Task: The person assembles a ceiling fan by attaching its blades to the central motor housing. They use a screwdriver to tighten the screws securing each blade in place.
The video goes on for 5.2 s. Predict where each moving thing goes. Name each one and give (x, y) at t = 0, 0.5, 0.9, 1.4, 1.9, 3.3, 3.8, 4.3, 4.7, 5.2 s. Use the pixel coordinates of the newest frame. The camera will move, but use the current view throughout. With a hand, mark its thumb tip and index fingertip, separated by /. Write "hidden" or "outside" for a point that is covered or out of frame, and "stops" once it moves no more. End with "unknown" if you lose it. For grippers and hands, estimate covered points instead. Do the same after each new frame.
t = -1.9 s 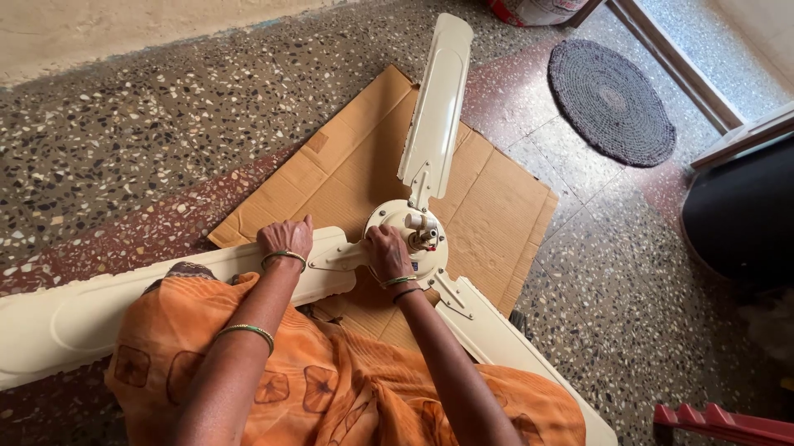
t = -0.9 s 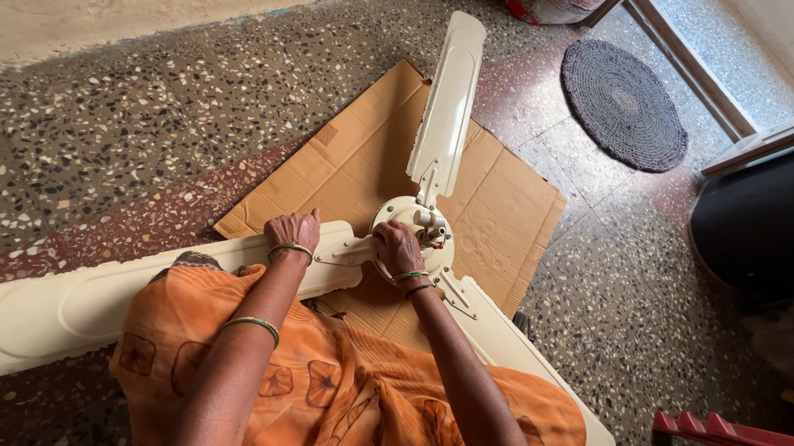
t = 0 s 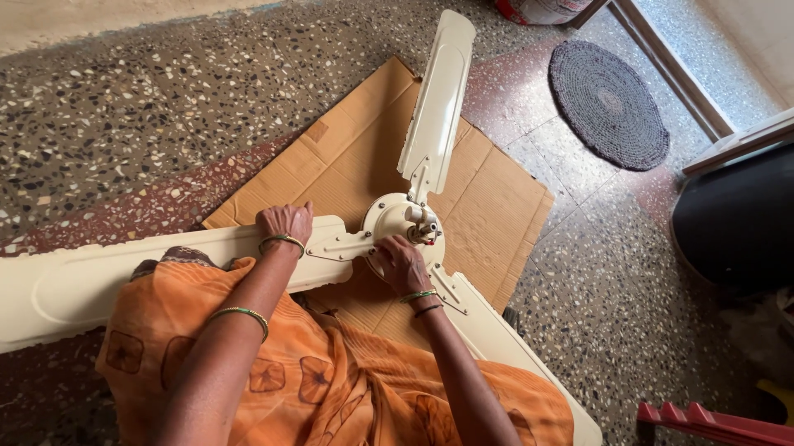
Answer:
right hand: (379, 253)/(379, 247) (364, 251)/(378, 245) (369, 250)/(377, 241) (368, 250)/(376, 244) (365, 249)/(372, 238) (364, 243)/(376, 245) (370, 239)/(371, 227) (363, 229)/(373, 228) (360, 225)/(373, 236) (371, 240)/(375, 228)

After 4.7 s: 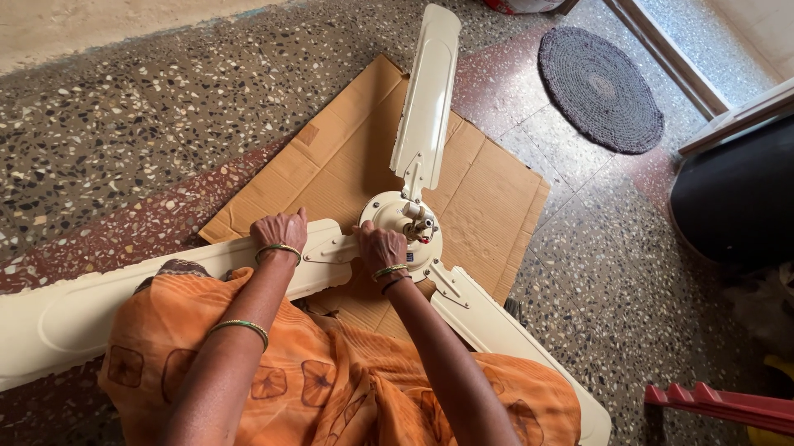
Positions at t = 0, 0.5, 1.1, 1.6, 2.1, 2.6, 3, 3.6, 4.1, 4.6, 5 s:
black-handled screwdriver: (511, 306) (511, 306) (511, 306) (511, 306) (511, 306) (522, 307) (531, 308) (544, 310) (547, 320) (486, 335) (437, 347)
left hand: (303, 210)/(289, 242) (303, 210)/(290, 238) (294, 203)/(266, 220) unknown
right hand: (355, 228)/(369, 238) (367, 242)/(370, 230) (465, 274)/(470, 268) (510, 314)/(517, 314) (514, 305)/(517, 307) (514, 302)/(511, 298) (517, 291)/(519, 292) (524, 268)/(524, 264) (502, 270)/(508, 276) (440, 316)/(446, 319) (430, 360)/(439, 340)

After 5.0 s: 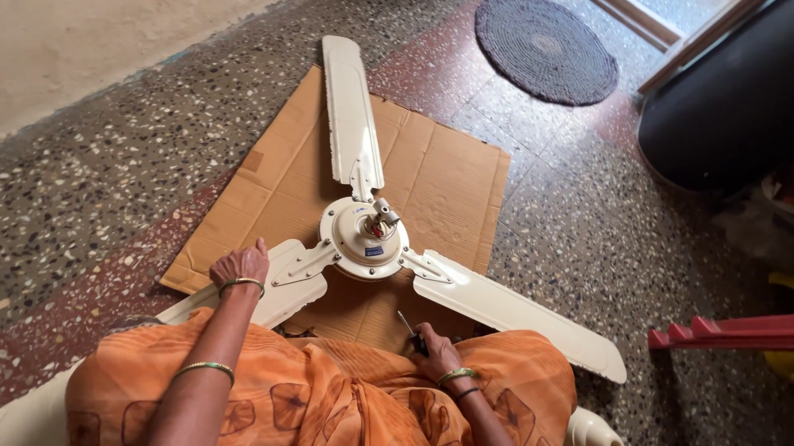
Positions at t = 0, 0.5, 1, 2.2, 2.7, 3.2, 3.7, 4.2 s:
black-handled screwdriver: (416, 339) (446, 302) (425, 315) (293, 271) (286, 266) (283, 264) stops
left hand: (261, 239)/(253, 272) (259, 241)/(254, 274) (259, 245)/(256, 274) (304, 257)/(265, 248) (315, 271)/(273, 253) stops
right hand: (413, 354)/(418, 332) (438, 302)/(447, 294) (422, 317)/(432, 303) (331, 265)/(328, 252) (326, 261)/(324, 248) (322, 262)/(322, 247) (312, 264)/(308, 246) (315, 258)/(319, 232)

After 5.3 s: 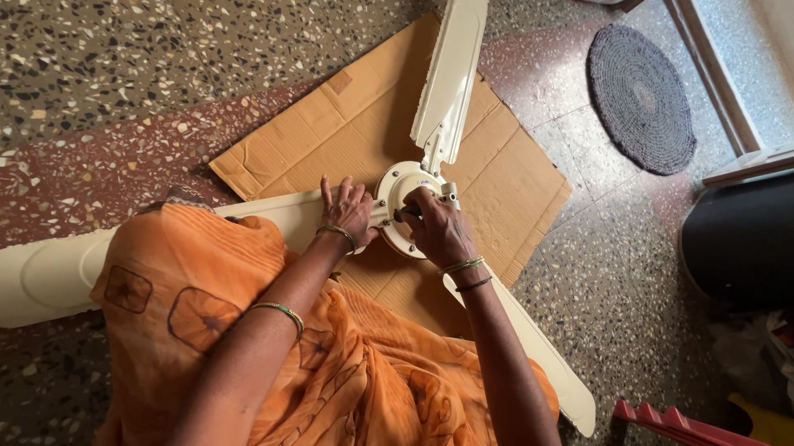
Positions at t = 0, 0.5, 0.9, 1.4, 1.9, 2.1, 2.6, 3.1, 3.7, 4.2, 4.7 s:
black-handled screwdriver: (404, 214) (395, 210) (396, 220) (409, 215) (408, 201) (404, 201) (401, 196) (404, 191) (396, 196) stops
left hand: (374, 234)/(363, 196) (382, 242)/(369, 182) stops
right hand: (404, 215)/(413, 204) (378, 201)/(402, 197) (394, 230)/(390, 215) (402, 215)/(418, 202) (407, 204)/(413, 191) (401, 204)/(409, 191) (395, 187)/(420, 189) (398, 191)/(415, 169) (388, 187)/(404, 179) (402, 195)/(423, 185) (393, 189)/(421, 187)

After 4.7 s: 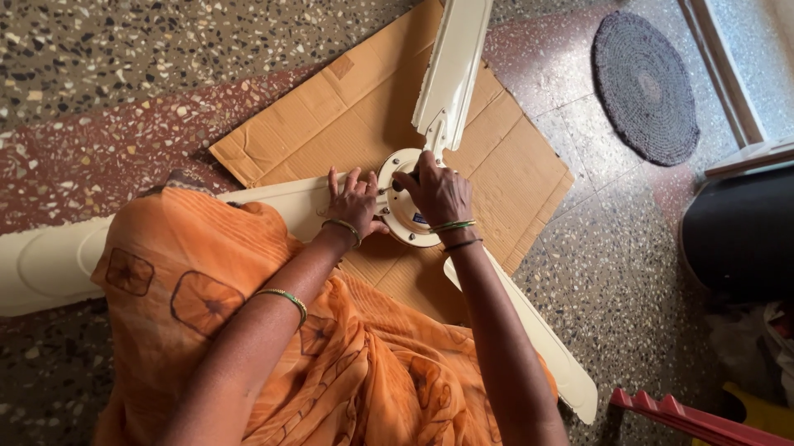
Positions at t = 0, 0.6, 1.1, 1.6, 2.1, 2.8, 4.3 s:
left hand: (385, 234)/(370, 174) (385, 233)/(369, 173) (386, 233)/(370, 173) (388, 230)/(369, 172) (384, 229)/(366, 168) (387, 221)/(370, 180) (375, 213)/(366, 181)
right hand: (396, 177)/(424, 175) (397, 183)/(423, 177) (403, 178)/(429, 180) (406, 190)/(411, 182) (380, 173)/(387, 167) (388, 187)/(398, 174) (394, 189)/(393, 167)

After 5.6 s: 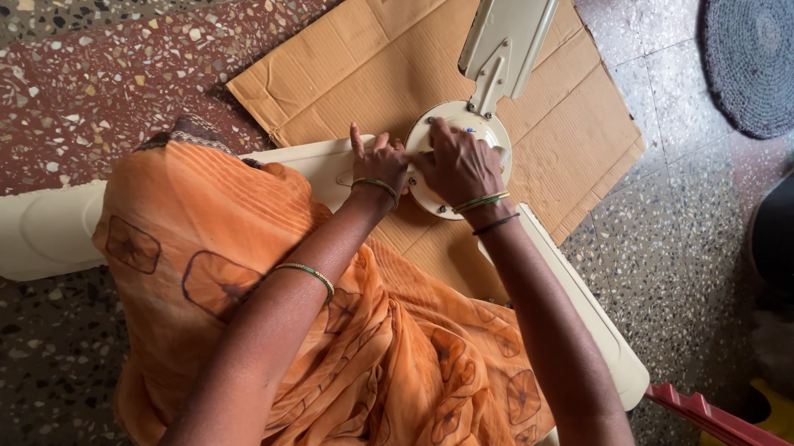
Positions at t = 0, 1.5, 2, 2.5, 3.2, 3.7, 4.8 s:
black-handled screwdriver: (424, 157) (424, 156) (424, 154) (422, 155) (437, 186) stops
left hand: (402, 187)/(394, 149) (405, 180)/(395, 145) (404, 176)/(394, 145) (402, 181)/(395, 150) (398, 157)/(395, 151) (398, 158)/(396, 149) (400, 166)/(395, 148)
right hand: (412, 158)/(439, 141) (433, 153)/(435, 148) (436, 158)/(433, 150) (430, 160)/(431, 156) (442, 192)/(439, 181) (439, 191)/(437, 179) (435, 199)/(444, 164)

